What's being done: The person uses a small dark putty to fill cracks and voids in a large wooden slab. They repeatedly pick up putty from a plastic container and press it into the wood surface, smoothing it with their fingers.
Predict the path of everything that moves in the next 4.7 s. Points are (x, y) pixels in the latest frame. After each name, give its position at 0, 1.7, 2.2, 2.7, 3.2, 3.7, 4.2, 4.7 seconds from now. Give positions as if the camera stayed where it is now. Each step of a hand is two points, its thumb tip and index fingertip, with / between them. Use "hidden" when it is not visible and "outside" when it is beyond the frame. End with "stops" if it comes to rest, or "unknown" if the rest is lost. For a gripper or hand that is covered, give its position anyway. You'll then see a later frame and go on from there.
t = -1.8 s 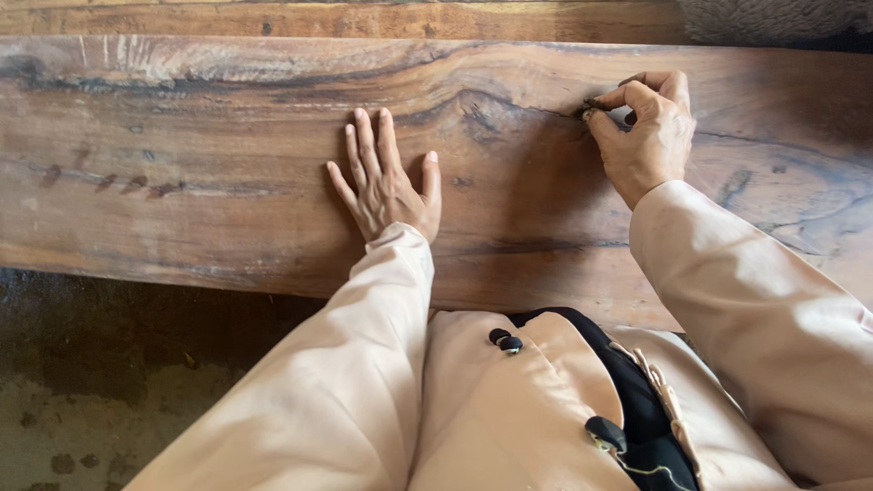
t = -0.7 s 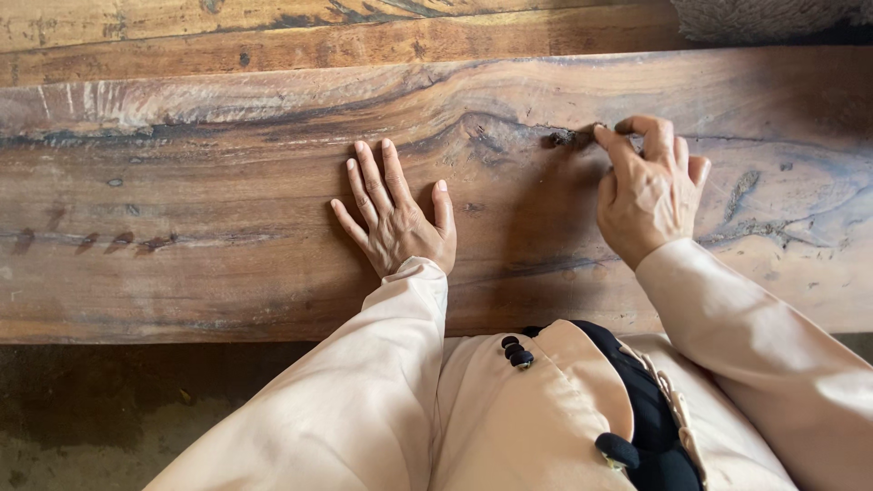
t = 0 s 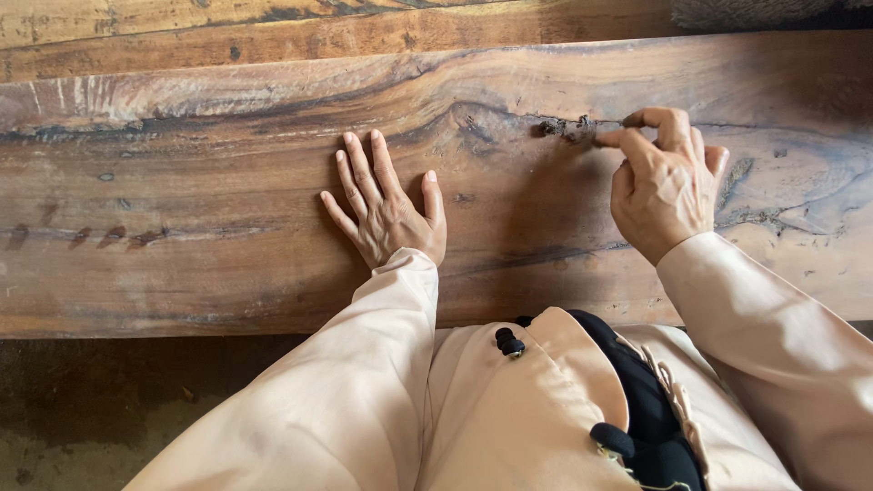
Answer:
small lump of dark putty: (551, 128) (551, 128) (551, 128) (551, 128) (551, 128) (582, 108) (564, 133) (566, 128)
right hand: (633, 166)/(603, 142) (867, 224)/outside outside outside (590, 153)/(595, 116) (581, 111)/(590, 94) (566, 145)/(562, 129) (571, 136)/(571, 119)

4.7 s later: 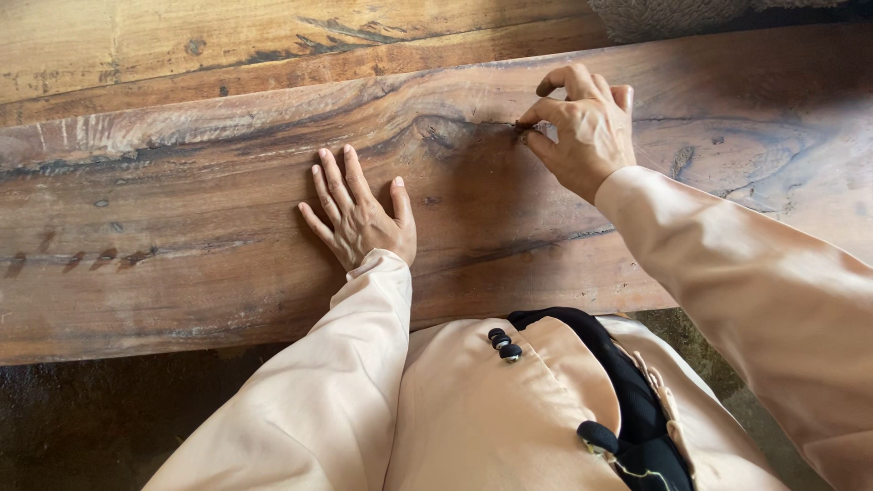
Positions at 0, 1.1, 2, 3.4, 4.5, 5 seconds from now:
small lump of dark putty: (521, 130) (537, 141) (851, 192) (839, 198) (816, 196) (816, 196)
left hand: (399, 182)/(342, 146) (400, 183)/(343, 148) (502, 159)/(461, 119) (759, 171)/(748, 112) (780, 145)/(763, 89) (772, 148)/(755, 94)
right hand: (531, 141)/(529, 125) (542, 148)/(542, 134) (857, 204)/(862, 199) (858, 196)/outside outside outside

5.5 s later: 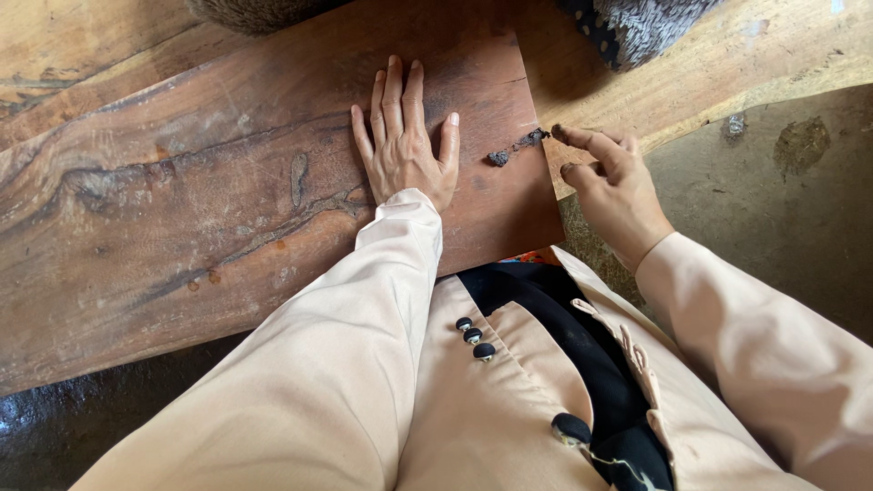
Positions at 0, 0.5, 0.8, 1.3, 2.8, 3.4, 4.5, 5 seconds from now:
right hand: (566, 170)/(553, 129) (548, 164)/(532, 129) (577, 172)/(547, 146) (573, 184)/(542, 146) (591, 168)/(564, 124) (581, 173)/(551, 134) (588, 162)/(557, 144) (568, 205)/(547, 147)

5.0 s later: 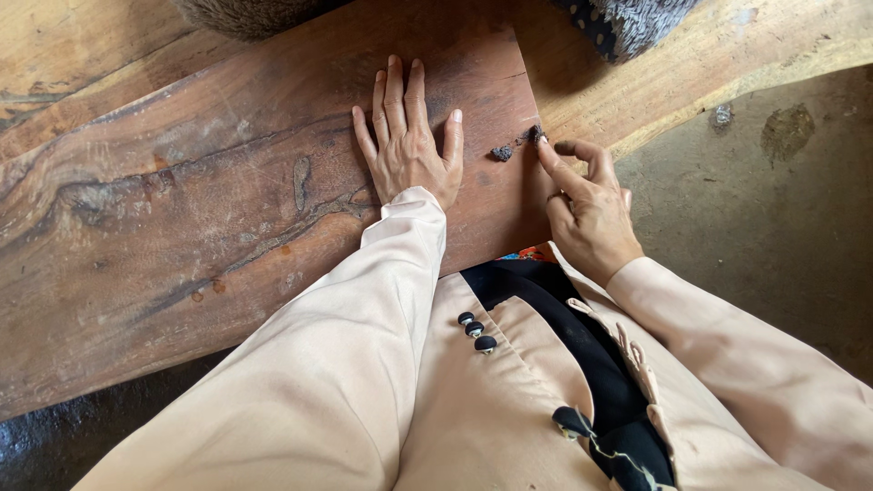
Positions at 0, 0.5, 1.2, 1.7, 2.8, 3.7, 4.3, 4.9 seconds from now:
left hand: (455, 114)/(414, 62) (447, 104)/(407, 58) (277, 165)/(226, 128) (206, 190)/(142, 169) (209, 193)/(142, 176) (203, 184)/(137, 167) stops
right hand: (560, 200)/(536, 144) (574, 197)/(550, 139) (584, 179)/(571, 129) (581, 195)/(559, 135) (576, 168)/(569, 150) (604, 164)/(580, 138) (600, 148)/(583, 116) (599, 149)/(579, 111)

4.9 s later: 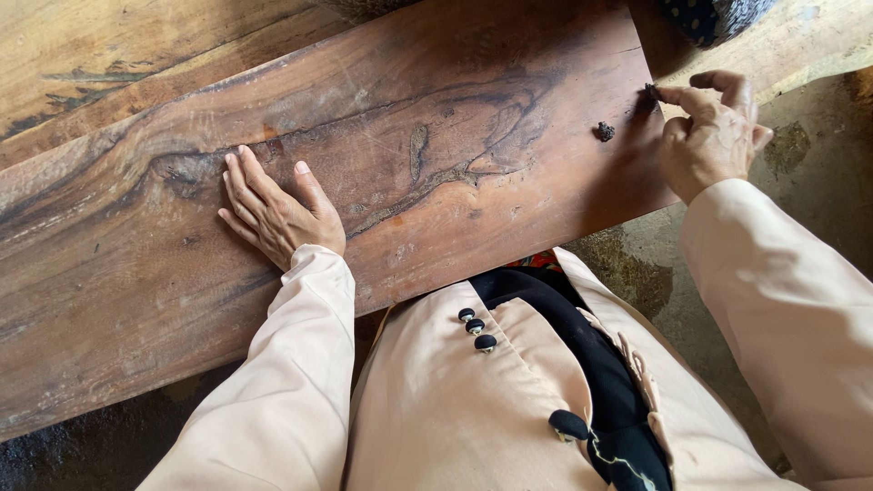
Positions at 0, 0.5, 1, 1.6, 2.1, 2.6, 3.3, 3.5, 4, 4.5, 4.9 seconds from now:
right hand: (675, 132)/(654, 99) (660, 160)/(637, 119) (696, 163)/(660, 125) (687, 168)/(663, 112) (681, 158)/(652, 122) (664, 125)/(659, 102) (688, 166)/(656, 115) (677, 155)/(647, 106) (700, 151)/(672, 110) (705, 138)/(671, 119) (681, 135)/(662, 108)

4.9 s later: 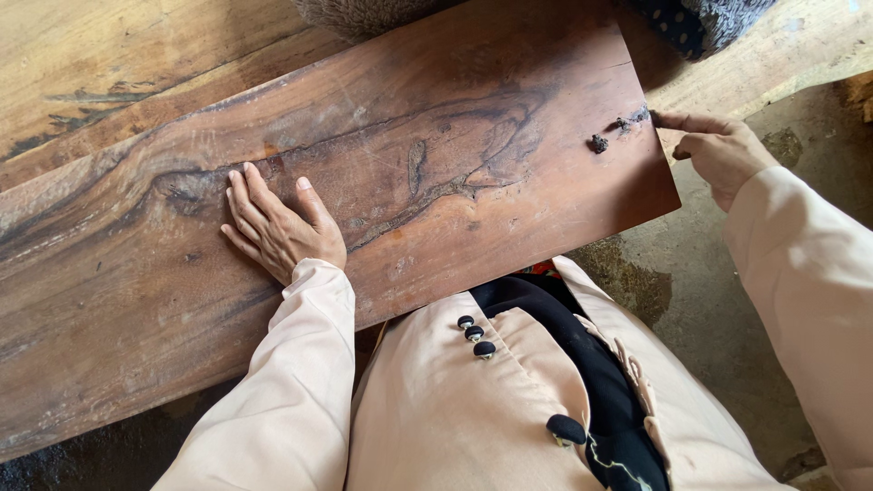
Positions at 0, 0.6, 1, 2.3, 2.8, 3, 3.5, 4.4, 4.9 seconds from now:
small lump of dark putty: (597, 143) (597, 143) (597, 143) (592, 120) (584, 122) (585, 116) (593, 128) (630, 174) (617, 163)
left hand: (302, 178)/(245, 164) (302, 181)/(245, 164) (301, 179)/(243, 162) (382, 264)/(320, 246) (393, 277)/(327, 252) (392, 278)/(326, 249) (398, 258)/(330, 231) (445, 216)/(397, 181) (465, 227)/(413, 175)
right hand: (674, 147)/(654, 120) (694, 168)/(648, 137) (686, 173)/(640, 143) (616, 145)/(602, 119) (588, 111)/(596, 96) (578, 118)/(578, 103) (585, 129)/(589, 111) (616, 163)/(621, 162) (597, 154)/(607, 149)

